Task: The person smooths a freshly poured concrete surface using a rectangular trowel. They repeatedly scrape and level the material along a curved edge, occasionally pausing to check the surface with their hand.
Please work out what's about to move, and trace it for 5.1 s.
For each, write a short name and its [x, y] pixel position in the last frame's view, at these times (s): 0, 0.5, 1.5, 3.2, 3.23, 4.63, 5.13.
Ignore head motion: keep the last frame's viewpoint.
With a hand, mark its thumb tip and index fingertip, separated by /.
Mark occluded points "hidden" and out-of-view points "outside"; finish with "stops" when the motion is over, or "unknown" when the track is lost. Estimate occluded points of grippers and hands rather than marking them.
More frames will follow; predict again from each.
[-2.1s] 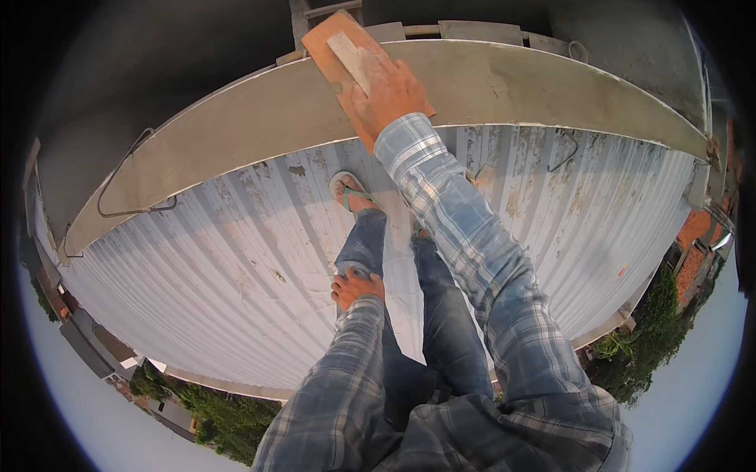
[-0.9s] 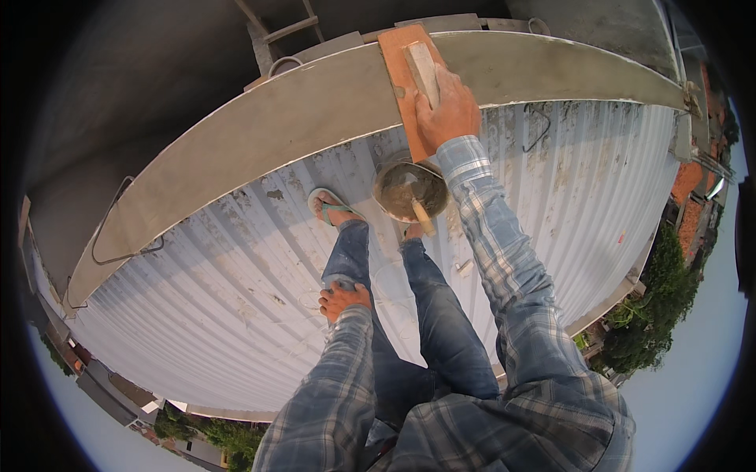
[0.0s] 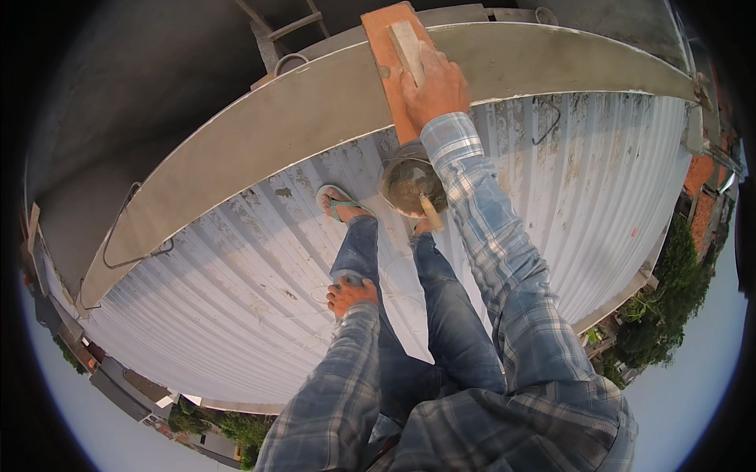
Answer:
orange rectangular trowel with wooden handle: [404, 67] [416, 98] [393, 71] [351, 109] [310, 126] [376, 47] [364, 122]
left hand: [367, 282]/[344, 282] [363, 284]/[340, 284] [371, 284]/[346, 284] [380, 286]/[361, 292] [380, 285]/[361, 291] unknown
right hand: [408, 74]/[423, 47] [416, 96]/[432, 68] [388, 85]/[403, 57] [380, 102]/[380, 73] [342, 115]/[340, 85] [377, 67]/[389, 37] [369, 120]/[377, 94]

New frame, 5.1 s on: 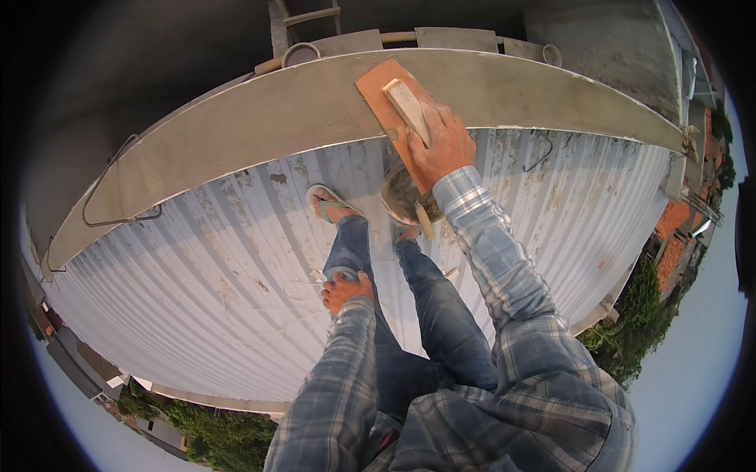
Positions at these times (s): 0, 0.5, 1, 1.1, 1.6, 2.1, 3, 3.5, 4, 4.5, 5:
orange rectangular trowel with wooden handle: [406, 118] [477, 93] [390, 100] [357, 112] [436, 106] [444, 101] [391, 78] [340, 101] [388, 103] [499, 104] [458, 88]
right hand: [413, 117]/[426, 95] [420, 99]/[436, 79] [402, 111]/[417, 89] [382, 119]/[394, 96] [414, 115]/[429, 97] [428, 109]/[443, 95] [403, 84]/[419, 73] [358, 109]/[371, 88] [401, 112]/[412, 92] [475, 107]/[490, 98] [443, 94]/[460, 84]

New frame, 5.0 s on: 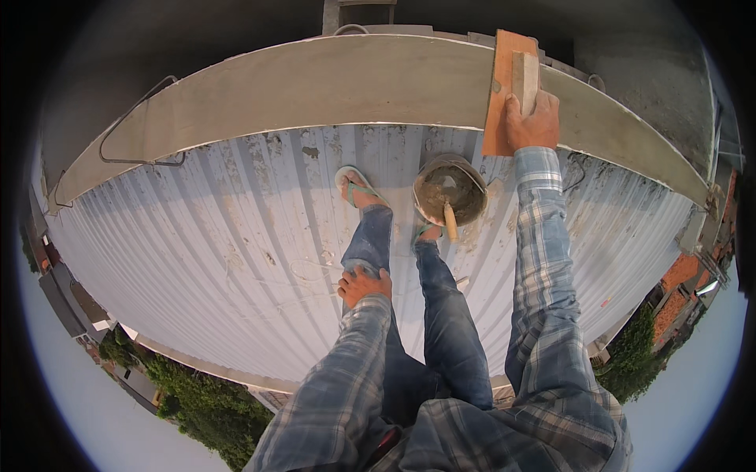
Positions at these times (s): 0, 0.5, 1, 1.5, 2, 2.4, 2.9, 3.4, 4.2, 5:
orange rectangular trowel with wooden handle: [514, 94] [503, 90] [555, 117] [554, 138] [530, 114] [315, 104] [343, 97] [461, 109] [397, 82] [524, 105]
right hand: [499, 97]/[517, 90] [480, 97]/[497, 86] [538, 119]/[553, 114] [541, 138]/[556, 128] [510, 118]/[530, 100] [333, 118]/[343, 86] [366, 110]/[378, 81] [452, 111]/[467, 89] [412, 98]/[417, 69] [523, 105]/[540, 88]

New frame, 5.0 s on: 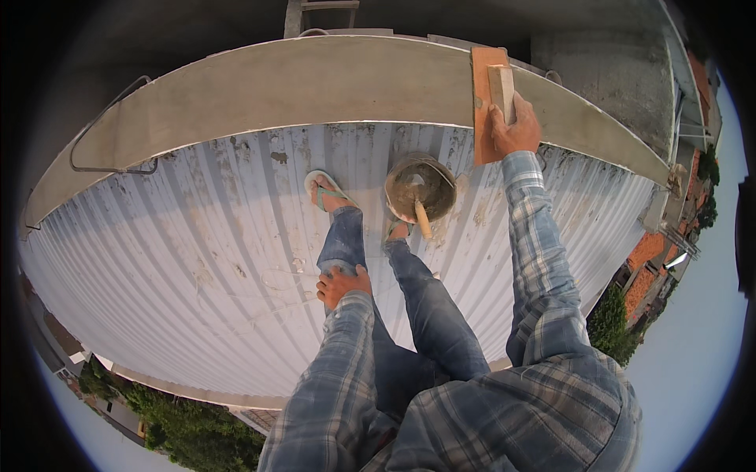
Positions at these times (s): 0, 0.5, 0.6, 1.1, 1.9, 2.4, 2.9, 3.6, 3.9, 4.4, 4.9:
orange rectangular trowel with wooden handle: [495, 104] [460, 89] [480, 95] [509, 102] [365, 79] [388, 82] [443, 86] [477, 94] [344, 103] [317, 89] [563, 199]
right hand: [493, 105]/[509, 88] [465, 89]/[483, 69] [473, 94]/[491, 76] [495, 99]/[511, 82] [373, 98]/[386, 71] [399, 96]/[416, 75] [440, 94]/[459, 77] [467, 94]/[484, 79] [373, 111]/[383, 87] [320, 110]/[336, 85] [566, 198]/[560, 184]

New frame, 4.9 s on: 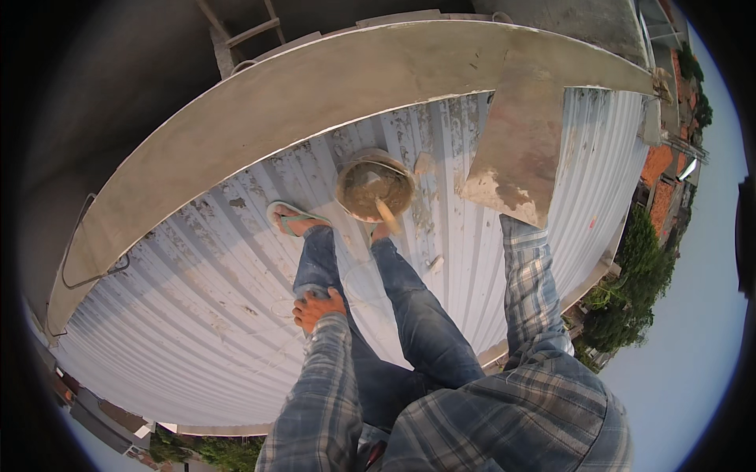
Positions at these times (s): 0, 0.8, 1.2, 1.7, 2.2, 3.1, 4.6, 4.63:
orange rectangular trowel with wooden handle: [517, 147] [422, 264] [433, 255] [457, 241] [453, 248] [442, 248] [452, 251] [451, 249]
left hand: [332, 291]/[308, 297] [381, 258]/[394, 259] [406, 267]/[413, 269] [340, 186]/[334, 181] [290, 76]/[292, 63] [290, 77]/[291, 70] [242, 63]/[235, 56] [232, 69]/[225, 62]
right hand: [519, 146]/[510, 131] [439, 256]/[421, 246] [449, 255]/[432, 246] [470, 253]/[454, 244] [469, 253]/[451, 246] [454, 245]/[436, 241] [460, 246]/[444, 243] [459, 243]/[443, 239]

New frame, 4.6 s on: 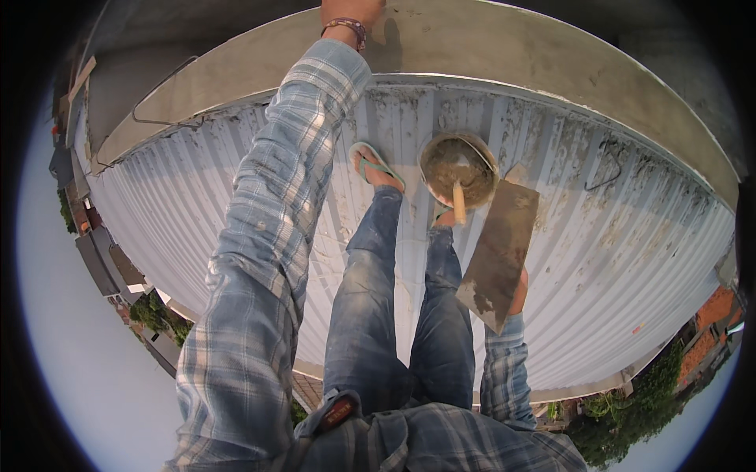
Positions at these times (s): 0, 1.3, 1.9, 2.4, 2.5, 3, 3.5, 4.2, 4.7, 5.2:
orange rectangular trowel with wooden handle: [501, 255] [483, 47] [398, 43] [370, 55] [348, 69] [336, 58] [270, 76] [320, 55] [299, 62] [284, 55]
left hand: outside [235, 268]/[234, 264] [235, 266]/[239, 287] [262, 269]/[269, 291] [262, 273]/[270, 295] [250, 241]/[265, 254] [307, 247]/[267, 219] [294, 215]/[275, 209] [285, 205]/[274, 204] [289, 206]/[277, 205]
right hand: [512, 253]/[499, 241] [463, 54]/[490, 38] [386, 59]/[410, 35] [377, 75]/[394, 50] [360, 88]/[373, 59] [355, 72]/[368, 43] [280, 89]/[287, 63] [314, 69]/[330, 46] [298, 74]/[310, 46] [280, 66]/[290, 42]

